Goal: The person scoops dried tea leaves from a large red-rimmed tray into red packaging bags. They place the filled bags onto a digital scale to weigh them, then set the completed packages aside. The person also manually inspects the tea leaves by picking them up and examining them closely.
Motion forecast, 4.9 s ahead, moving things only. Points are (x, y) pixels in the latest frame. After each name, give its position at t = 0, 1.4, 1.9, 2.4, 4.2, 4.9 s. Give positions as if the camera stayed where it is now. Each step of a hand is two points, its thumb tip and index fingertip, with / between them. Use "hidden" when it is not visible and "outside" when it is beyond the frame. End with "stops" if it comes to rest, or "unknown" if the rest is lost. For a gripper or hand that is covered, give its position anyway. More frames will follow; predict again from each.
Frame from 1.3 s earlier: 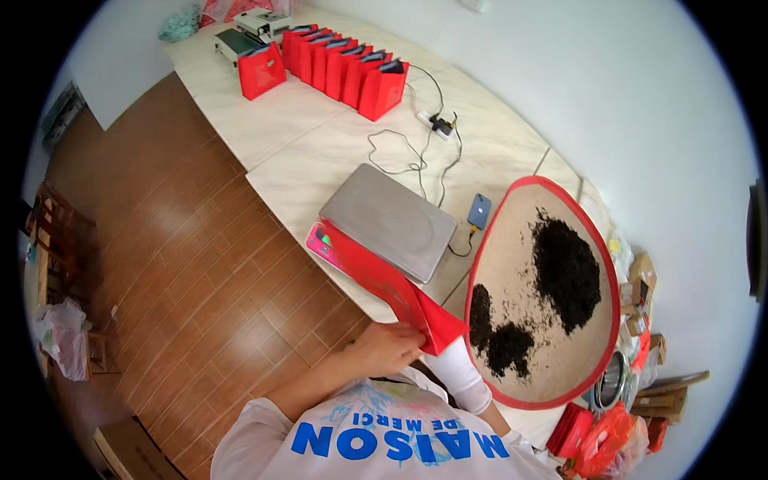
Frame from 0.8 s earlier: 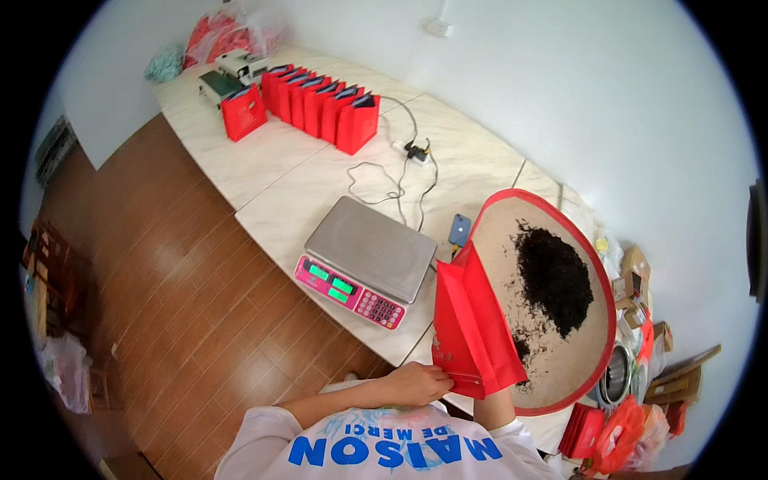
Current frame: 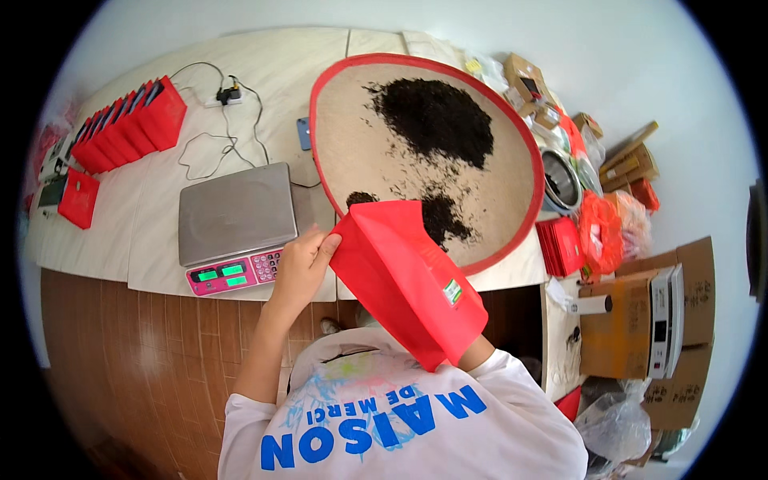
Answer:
red foil-lined packaging bag: (408, 278) (471, 273) (469, 195) (402, 171) (449, 176) (451, 187)
handful of dried tea leaves: (442, 218) (442, 218) (442, 218) (442, 218) (498, 161) (442, 184)
left hand: (336, 240)/(334, 241) (429, 298)/(433, 246) (407, 232)/(439, 192) (365, 158)/(378, 137) (432, 160)/(433, 153) (426, 169)/(423, 163)

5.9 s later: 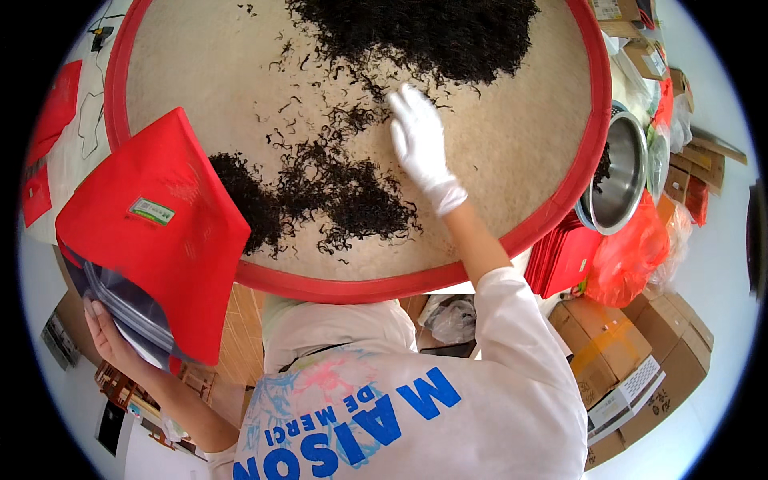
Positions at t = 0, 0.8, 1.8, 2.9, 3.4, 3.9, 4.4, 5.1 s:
red foil-lined packaging bag: (154, 238) (157, 238) (164, 270) (275, 222) (313, 230) (251, 195) (137, 253) (141, 290)
handful of dried tea leaves: (354, 198) (342, 200) (313, 181) (425, 198) (308, 220) hidden hidden hidden
handful of dried tea leaves: hidden hidden hidden hidden hidden (340, 248) (338, 189) (342, 187)
left hand: (93, 303)/(90, 286) (100, 302)/(100, 285) (116, 329)/(112, 310) (207, 208)/(209, 175) (265, 189)/(276, 165) (171, 188)/(182, 167) (79, 300)/(77, 281) (97, 354)/(94, 339)
right hand: (391, 126)/(390, 97) (385, 197)/(405, 170) (309, 220)/(278, 173) (449, 190)/(421, 154) (308, 242)/(316, 195) (421, 234)/(423, 196) (369, 147)/(407, 130) (284, 92)/(278, 64)

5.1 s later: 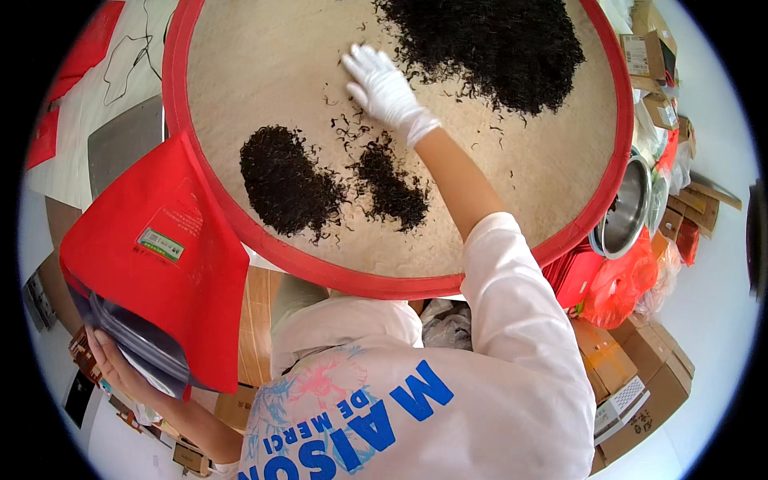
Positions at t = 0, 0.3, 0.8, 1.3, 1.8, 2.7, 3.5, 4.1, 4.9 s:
red foil-lined packaging bag: (158, 264) (162, 262) (152, 245) (157, 245) (162, 237) (166, 258) (347, 171) (306, 142) (91, 193)
handful of dried tea leaves: (391, 186) (406, 192) (399, 208) (399, 208) (358, 229) (360, 212) (405, 258) hidden hidden
left hand: (95, 331)/(91, 314) (99, 323)/(95, 309) (87, 315)/(84, 297) (89, 317)/(87, 296) (92, 311)/(90, 290) (99, 326)/(90, 300) (280, 158)/(296, 126) (193, 152)/(209, 121) (41, 236)/(41, 220)
right hand: (349, 85)/(348, 56) (348, 211)/(330, 189) (345, 244)/(339, 211) (332, 242)/(329, 208) (391, 220)/(405, 185) (333, 232)/(319, 211) (438, 191)/(385, 150) (462, 229)/(431, 190) (320, 182)/(318, 151)

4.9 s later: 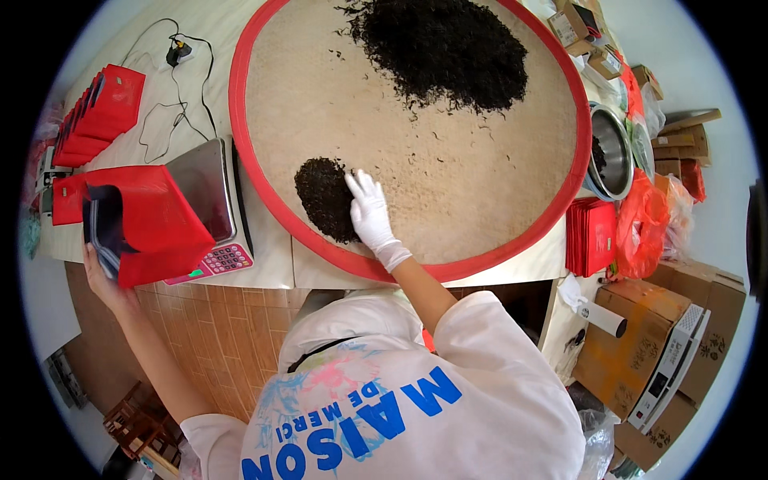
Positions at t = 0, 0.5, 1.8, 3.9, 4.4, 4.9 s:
red foil-lined packaging bag: (144, 226) (149, 229) (169, 219) stops
pile of dried tea leaves: hidden hidden hidden (421, 81) (430, 141) (434, 163)
left hand: (89, 246)/(89, 236) (105, 244)/(107, 226) unknown
right hand: (361, 200)/(356, 174) (419, 209)/(411, 209) (322, 1)/outside (412, 65)/(418, 46) (419, 144)/(424, 116) (455, 185)/(451, 140)

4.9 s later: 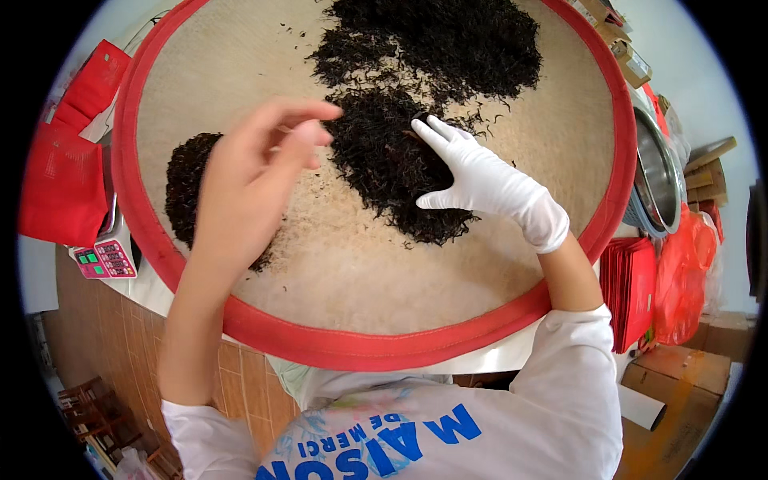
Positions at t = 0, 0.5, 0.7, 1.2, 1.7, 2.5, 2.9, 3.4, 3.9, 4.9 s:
brown tea leaf pieces: hidden hidden hidden hidden (346, 184) (336, 190) (347, 191) (317, 173) (316, 177) (317, 182)
left hand: (303, 134)/(318, 124) (333, 156)/(348, 156) (333, 162)/(349, 161) (337, 154)/(378, 165) (331, 175)/(354, 164) (327, 174)/(354, 171) (330, 169)/(367, 169) (303, 162)/(326, 150) (303, 163)/(322, 153) (307, 168)/(324, 159)
right hand: (423, 196)/(420, 121) (411, 136)/(422, 128) (419, 132)/(427, 131) (405, 132)/(398, 133) (410, 132)/(411, 124) (408, 116)/(396, 121) (377, 164)/(369, 152) (390, 159)/(394, 151) (391, 175)/(398, 167) (428, 115)/(411, 101)

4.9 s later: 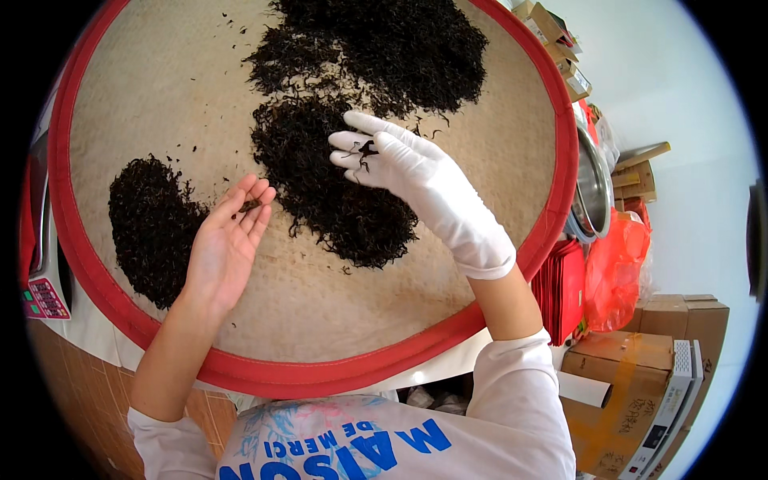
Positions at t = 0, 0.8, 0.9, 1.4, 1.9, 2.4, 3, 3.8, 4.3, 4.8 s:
brown tea leaf pieces: (248, 206) (285, 238) (284, 238) (277, 234) (280, 227) (278, 226) (274, 225) (270, 222) hidden hidden
left hand: (238, 191)/(254, 179) (275, 204)/(309, 209) (272, 205)/(303, 209) (266, 204)/(294, 207) (262, 193)/(302, 193) (259, 191)/(302, 187) (257, 193)/(296, 184) (252, 189)/(292, 182) unknown
right hand: (378, 137)/(356, 118) (360, 135)/(351, 110) (382, 120)/(382, 111) (365, 127)/(375, 123) (331, 155)/(332, 154) (375, 130)/(369, 123) (359, 143)/(360, 138) (370, 167)/(359, 155) (379, 147)/(366, 144) (376, 143)/(370, 137)

